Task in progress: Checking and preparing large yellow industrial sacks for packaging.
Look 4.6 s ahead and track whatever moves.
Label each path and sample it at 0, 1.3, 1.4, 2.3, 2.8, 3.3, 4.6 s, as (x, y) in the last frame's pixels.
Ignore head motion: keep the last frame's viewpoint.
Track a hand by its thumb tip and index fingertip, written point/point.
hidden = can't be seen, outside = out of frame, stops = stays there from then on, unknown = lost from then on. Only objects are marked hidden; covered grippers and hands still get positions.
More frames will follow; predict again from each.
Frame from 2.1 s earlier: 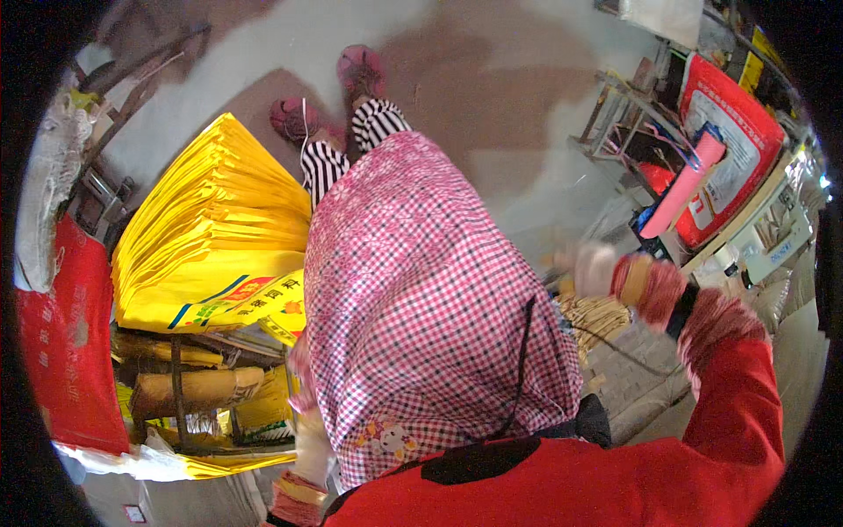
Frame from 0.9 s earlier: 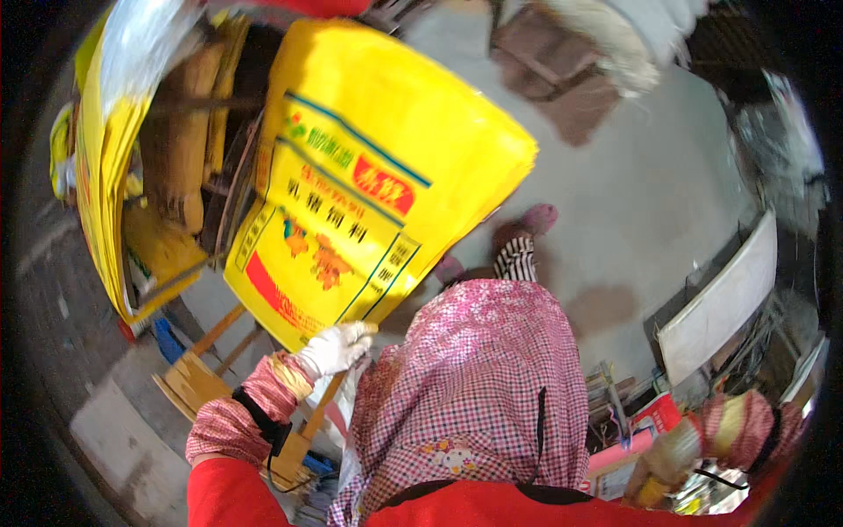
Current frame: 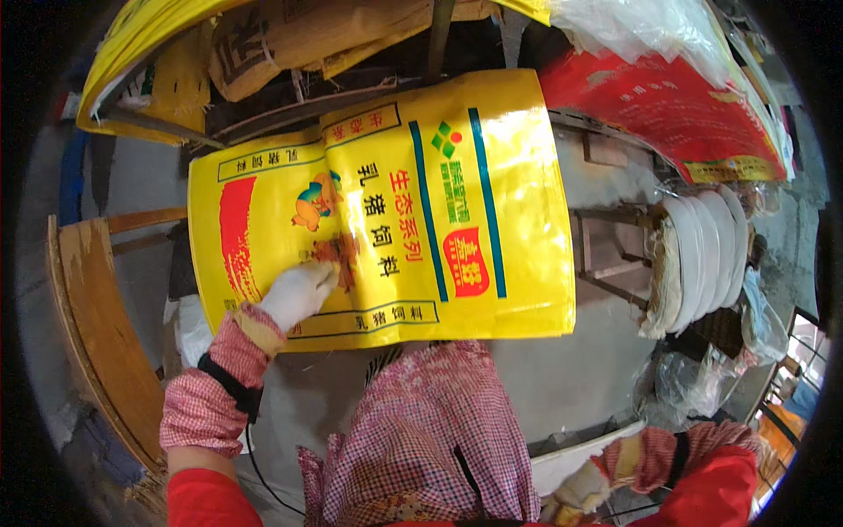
stack of yellow printed sacks: (389, 217) (489, 177) (482, 170) (566, 505) stops
white plastic tying strap: hidden (406, 92) (400, 87) (394, 102) (435, 151) (403, 312) hidden
left hand: (337, 279)/(333, 276) (470, 109)/(455, 96) (443, 100)/(435, 92) (379, 131)/(377, 127) (410, 230)/(418, 223) (433, 321)/(444, 318) outside
right hand: (557, 497)/(550, 492) (520, 275)/(523, 253) (519, 274)/(523, 251) outside (473, 427)/(479, 415) (421, 351)/(415, 341) outside

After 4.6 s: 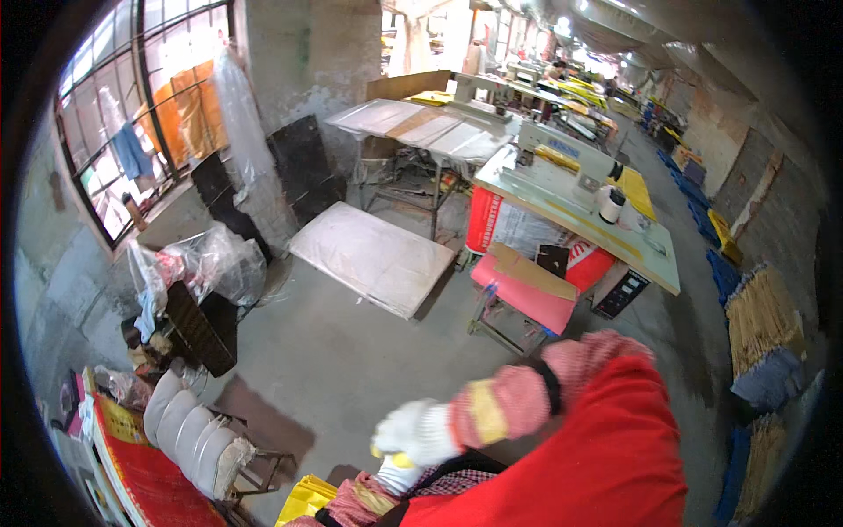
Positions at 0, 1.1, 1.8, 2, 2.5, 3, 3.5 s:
left hand: (442, 444)/(439, 435) (495, 457)/(499, 447) (422, 462)/(419, 461) (419, 470)/(415, 474) (488, 465)/(476, 429) (475, 415)/(478, 424) (550, 441)/(550, 446)
right hand: (400, 463)/(386, 453) (513, 486)/(515, 490) (613, 479)/(603, 490) (509, 330)/(480, 320) (320, 262)/(313, 266) (580, 477)/(570, 478) (563, 497)/(561, 485)

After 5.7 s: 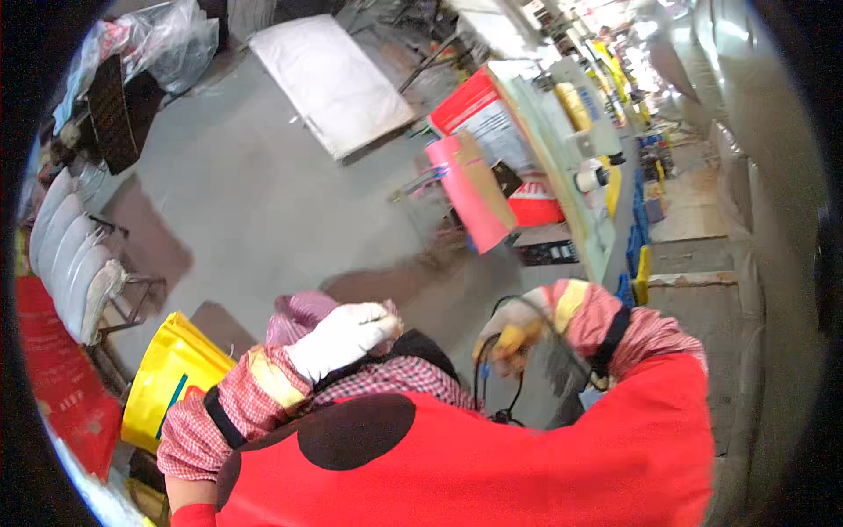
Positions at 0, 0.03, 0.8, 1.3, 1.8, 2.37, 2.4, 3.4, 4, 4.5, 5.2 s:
white plastic tying strap: hidden hidden hidden hidden hidden (216, 417) (216, 417) (239, 425) (233, 404) (258, 401) (208, 347)
left hand: (395, 328)/(391, 339) (393, 325)/(389, 337) (423, 334)/(426, 354) (370, 327)/(380, 330) (340, 275)/(353, 286) (297, 345)/(305, 357) (289, 350)/(295, 360) (269, 392)/(253, 387) (246, 392)/(241, 390) (264, 407)/(262, 408) (208, 353)/(210, 353)
right hand: (487, 370)/(474, 374) (490, 357)/(472, 362) (375, 258)/(360, 263) (372, 325)/(371, 324) (381, 304)/(382, 301) (241, 273)/(241, 272) (231, 284)/(231, 283) (238, 354)/(243, 356) (248, 318)/(247, 322) (251, 320)/(250, 324) (242, 318)/(241, 323)

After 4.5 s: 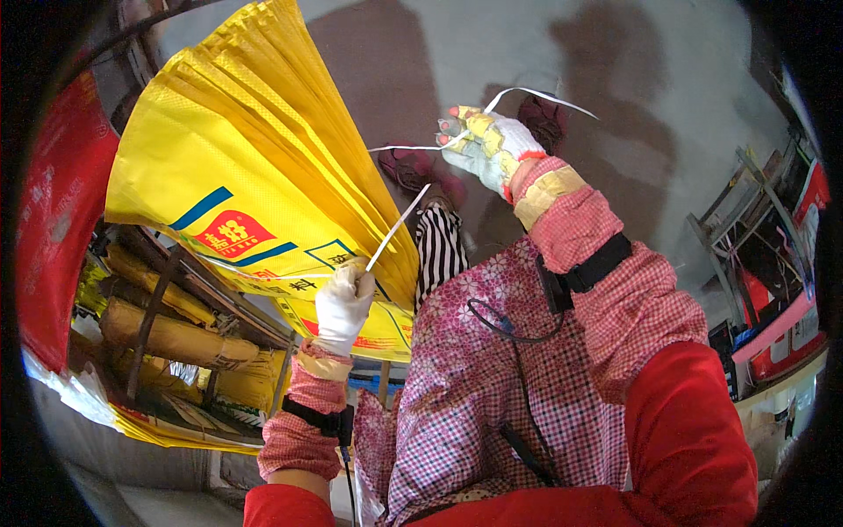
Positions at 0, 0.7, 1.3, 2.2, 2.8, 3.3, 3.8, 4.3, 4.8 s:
white plastic tying strap: (362, 270) (315, 123) (328, 119) (346, 159) (310, 159) (324, 183) (344, 165) (342, 160) (386, 167)
left hand: (365, 275)/(360, 273) (306, 141)/(314, 136) (304, 134)/(312, 122) (326, 143)/(325, 141) (273, 208)/(268, 185) (273, 195)/(281, 193) (253, 206)/(256, 201) (401, 242)/(413, 216) (352, 198)/(354, 165)
right hand: (466, 109)/(453, 109) (457, 108)/(443, 106) (374, 181)/(372, 184) (338, 139)/(344, 157) (318, 142)/(323, 150) (372, 175)/(381, 172) (382, 154)/(382, 154) (364, 176)/(369, 185) (351, 179)/(360, 182)

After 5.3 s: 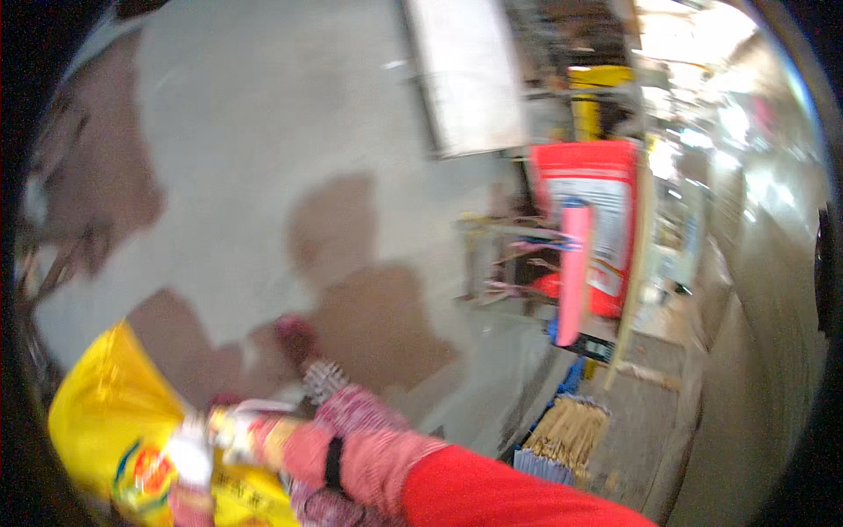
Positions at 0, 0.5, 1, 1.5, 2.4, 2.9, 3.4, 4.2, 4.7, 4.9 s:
stack of yellow printed sacks: (132, 441) (151, 443) (162, 462) (181, 451) (213, 455) stops
white plastic tying strap: (220, 411) (217, 426) (207, 398) (188, 403) (151, 522) stops
left hand: (207, 426)/(200, 414) (196, 405)/(199, 400) (215, 399)/(212, 390) (187, 403)/(187, 405) outside outside (259, 523)/outside (205, 515)/(212, 516) stops
right hand: (211, 421)/(214, 428) (228, 436)/(234, 430) (223, 385)/(220, 376) (208, 374)/(210, 360) (246, 361)/(242, 351) (202, 484)/(175, 482) (189, 475)/(168, 475) (191, 475)/(175, 478) (192, 476)/(177, 479) (194, 478)/(180, 485)

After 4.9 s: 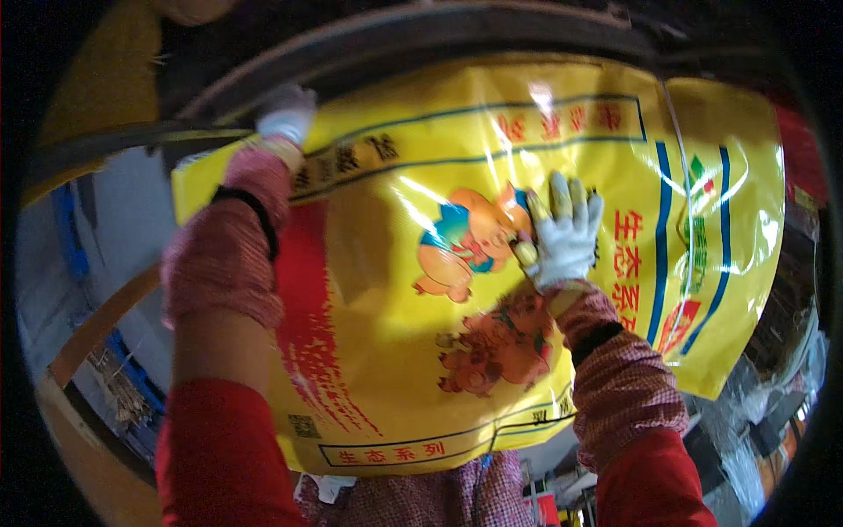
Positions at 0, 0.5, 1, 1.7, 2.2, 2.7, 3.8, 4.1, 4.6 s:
white plastic tying strap: (240, 122) (312, 79) (266, 167) (358, 393) (349, 412) (368, 425) (363, 404) (348, 412) (350, 419)
left hand: (312, 101)/(298, 97) (293, 98)/(292, 95) (257, 193)/(256, 186) (342, 416)/(348, 410) (365, 430)/(359, 423) (356, 420)/(353, 417) (376, 404)/(370, 396) (344, 417)/(347, 412) (359, 432)/(355, 427)
right hand: (524, 238)/(529, 195) (528, 236)/(534, 196) (522, 223)/(528, 180) (363, 418)/(353, 393) (310, 411)/(309, 392) (423, 393)/(434, 378) (350, 452)/(351, 448) (363, 448)/(360, 442) (359, 408)/(354, 399)

